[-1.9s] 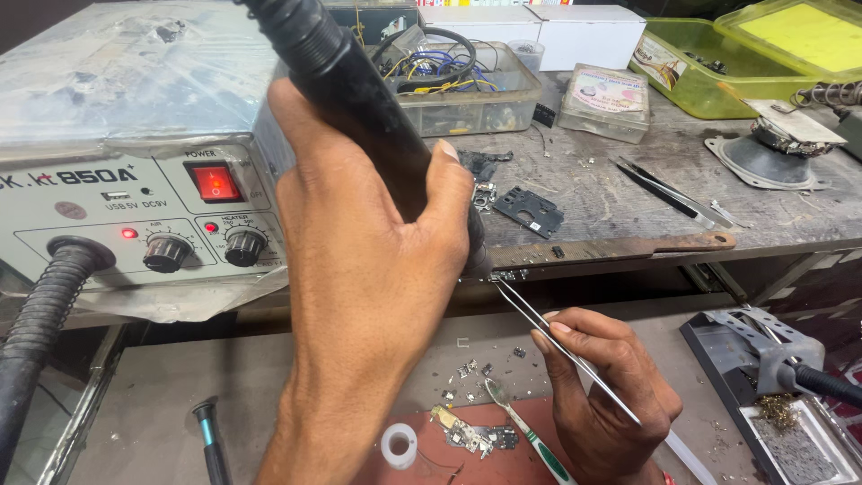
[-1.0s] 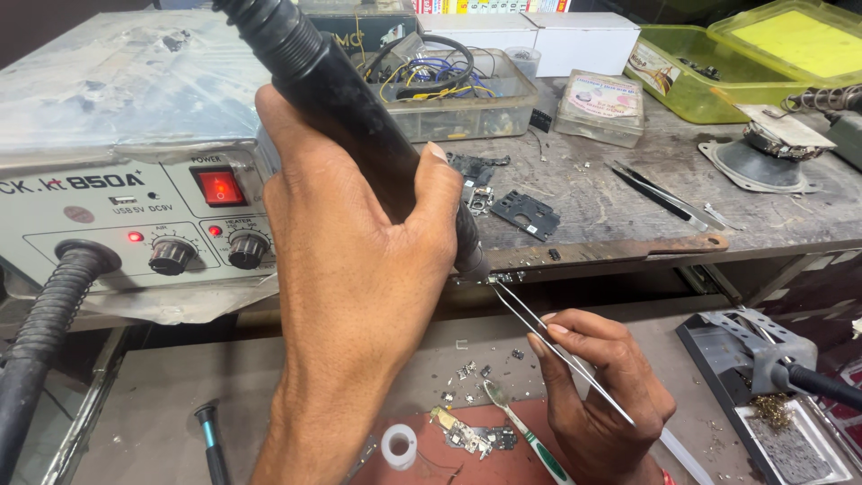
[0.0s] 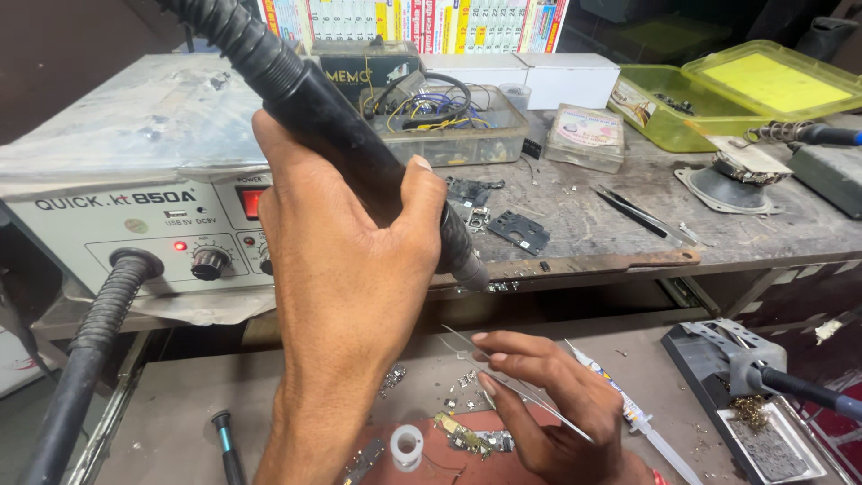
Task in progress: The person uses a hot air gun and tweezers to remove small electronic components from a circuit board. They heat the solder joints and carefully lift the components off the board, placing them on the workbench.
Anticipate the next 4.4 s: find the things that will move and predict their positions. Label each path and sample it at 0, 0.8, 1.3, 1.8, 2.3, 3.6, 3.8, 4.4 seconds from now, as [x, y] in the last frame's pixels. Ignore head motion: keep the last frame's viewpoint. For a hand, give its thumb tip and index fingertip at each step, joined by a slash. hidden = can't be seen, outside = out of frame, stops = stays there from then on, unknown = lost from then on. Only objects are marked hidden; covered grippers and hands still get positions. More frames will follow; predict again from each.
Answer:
black hot air gun: [345, 141] [309, 130] [273, 140] [274, 144] [273, 146] [275, 144] stops
silver metal tweezers: [517, 384] [428, 345] [370, 336] [345, 301] [344, 289] stops
left hand: [420, 157]/[338, 119] [386, 148]/[300, 110] [346, 146]/[245, 101] [343, 154]/[249, 111] [342, 145]/[248, 102] [343, 148]/[261, 112] [342, 151]/[253, 112] [349, 155]/[256, 113]
right hand: [484, 373]/[498, 359] [372, 336]/[359, 337] [326, 316]/[314, 331] [292, 305]/[291, 327] [287, 306]/[298, 322] [271, 304]/[281, 321] [266, 310]/[279, 315] [272, 304]/[283, 308]

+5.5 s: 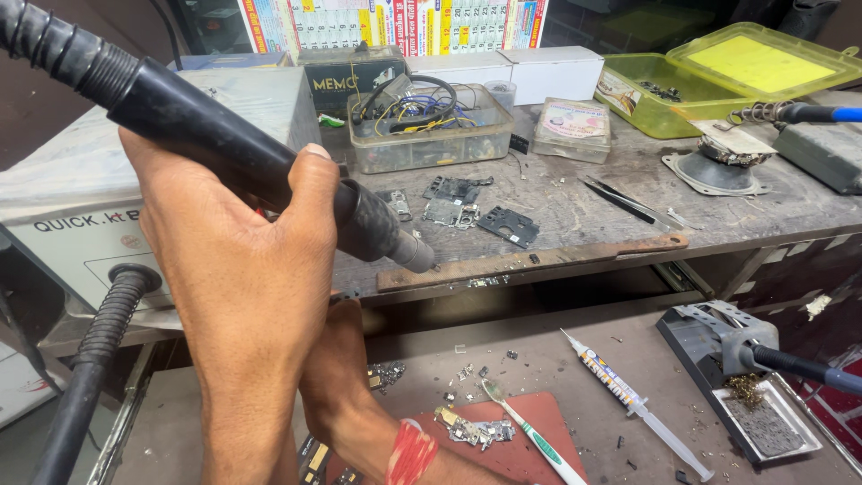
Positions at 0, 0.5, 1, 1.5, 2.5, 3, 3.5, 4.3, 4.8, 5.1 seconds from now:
black hot air gun: [240, 151] [236, 149] [239, 149] [238, 149] [239, 151] [245, 151] [248, 148] [273, 157] [330, 164] [354, 166]
silver metal tweezers: [339, 296] [338, 295] [338, 296] [338, 295] [340, 295] [349, 302] [406, 333] [541, 311] [566, 276] [571, 284]
left hand: [314, 153]/[210, 112] [310, 158]/[202, 117] [314, 151]/[203, 106] [311, 154]/[207, 114] [315, 148]/[215, 108] [317, 160]/[217, 123] [322, 150]/[217, 111] [346, 150]/[244, 100] [385, 165]/[300, 122] [410, 171]/[335, 137]
right hand: [271, 307]/[274, 324] [272, 304]/[273, 324] [275, 307]/[276, 326] [273, 309]/[274, 325] [281, 308]/[281, 331] [292, 313]/[293, 319] [353, 350]/[346, 322] [486, 315]/[483, 297] [530, 278]/[546, 255] [539, 282]/[570, 263]

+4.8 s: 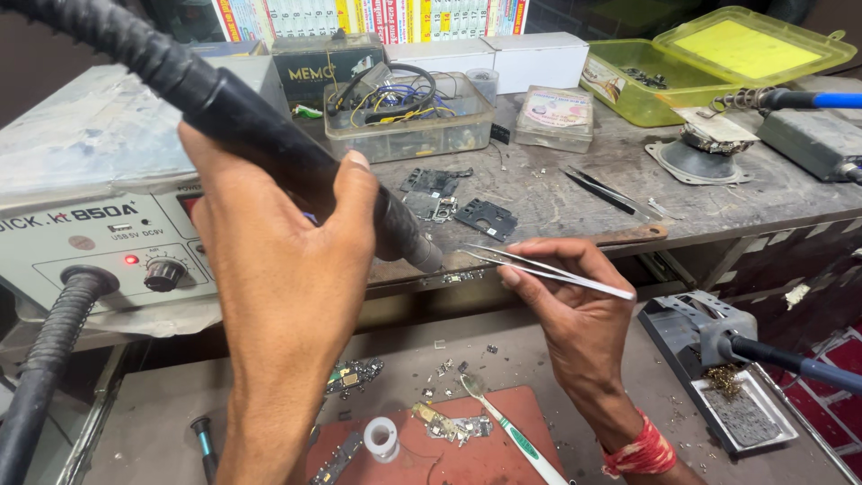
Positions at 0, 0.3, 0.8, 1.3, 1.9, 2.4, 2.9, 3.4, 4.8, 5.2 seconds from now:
black hot air gun: [296, 156] [323, 159] [332, 158] stops
silver metal tweezers: [547, 271] [552, 279] [546, 280] [547, 299] [537, 334] [517, 346] stops
left hand: [354, 157]/[263, 112] [382, 164]/[302, 128] [391, 166]/[317, 131] [388, 160]/[310, 128] [390, 162]/[319, 138] [389, 163]/[312, 137] [391, 166]/[321, 145] [390, 162]/[314, 139] [389, 168]/[320, 145] [394, 164]/[321, 144]
right hand: [511, 273]/[527, 249] [519, 277]/[551, 258] [518, 284]/[542, 269] [511, 304]/[540, 288] [501, 320]/[535, 308] [485, 331]/[514, 322] stops

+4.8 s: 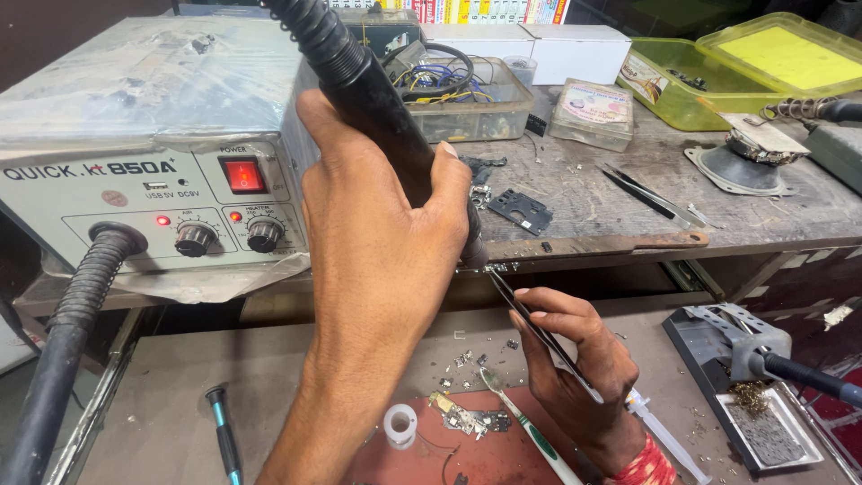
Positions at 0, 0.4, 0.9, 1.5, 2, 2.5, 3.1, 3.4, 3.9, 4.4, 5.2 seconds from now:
silver metal tweezers: [544, 334] [546, 333] [544, 334] [536, 338] [528, 345] [527, 345] [525, 347] [526, 345] [532, 344] stops
right hand: [512, 320]/[540, 316] [515, 317]/[543, 313] [513, 320]/[542, 314] [514, 323]/[529, 321] [510, 332]/[513, 330] [510, 329]/[518, 338] [507, 336]/[520, 344] [510, 331]/[522, 339] [515, 328]/[520, 329] [512, 329]/[523, 325] [516, 323]/[529, 327]

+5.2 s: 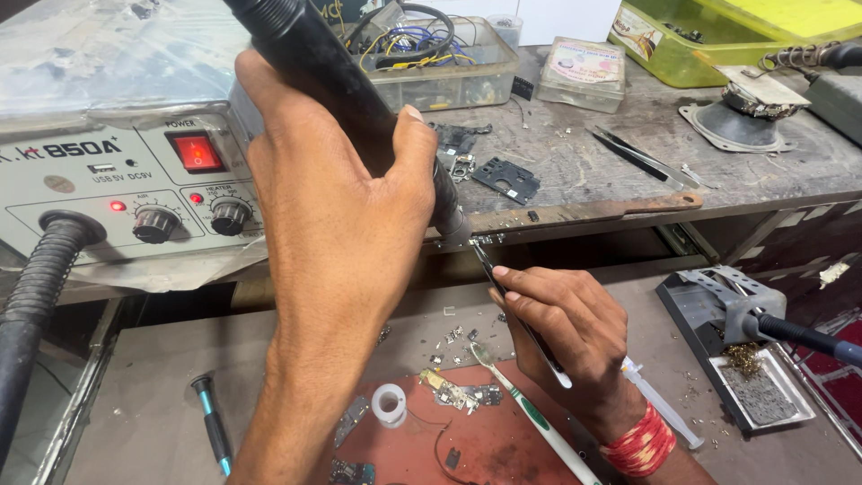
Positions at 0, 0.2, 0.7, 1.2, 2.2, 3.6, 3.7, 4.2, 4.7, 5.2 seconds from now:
silver metal tweezers: [520, 313] [520, 313] [521, 312] [527, 313] [531, 306] [531, 305] [530, 306] [533, 304] stops
right hand: [497, 295]/[510, 297] [497, 294]/[510, 297] [497, 294]/[514, 296] [498, 291]/[522, 296] [499, 288]/[529, 284] [502, 287]/[525, 285] [500, 287]/[527, 286] [500, 285]/[529, 282] [502, 285]/[530, 281] [502, 287]/[536, 280]

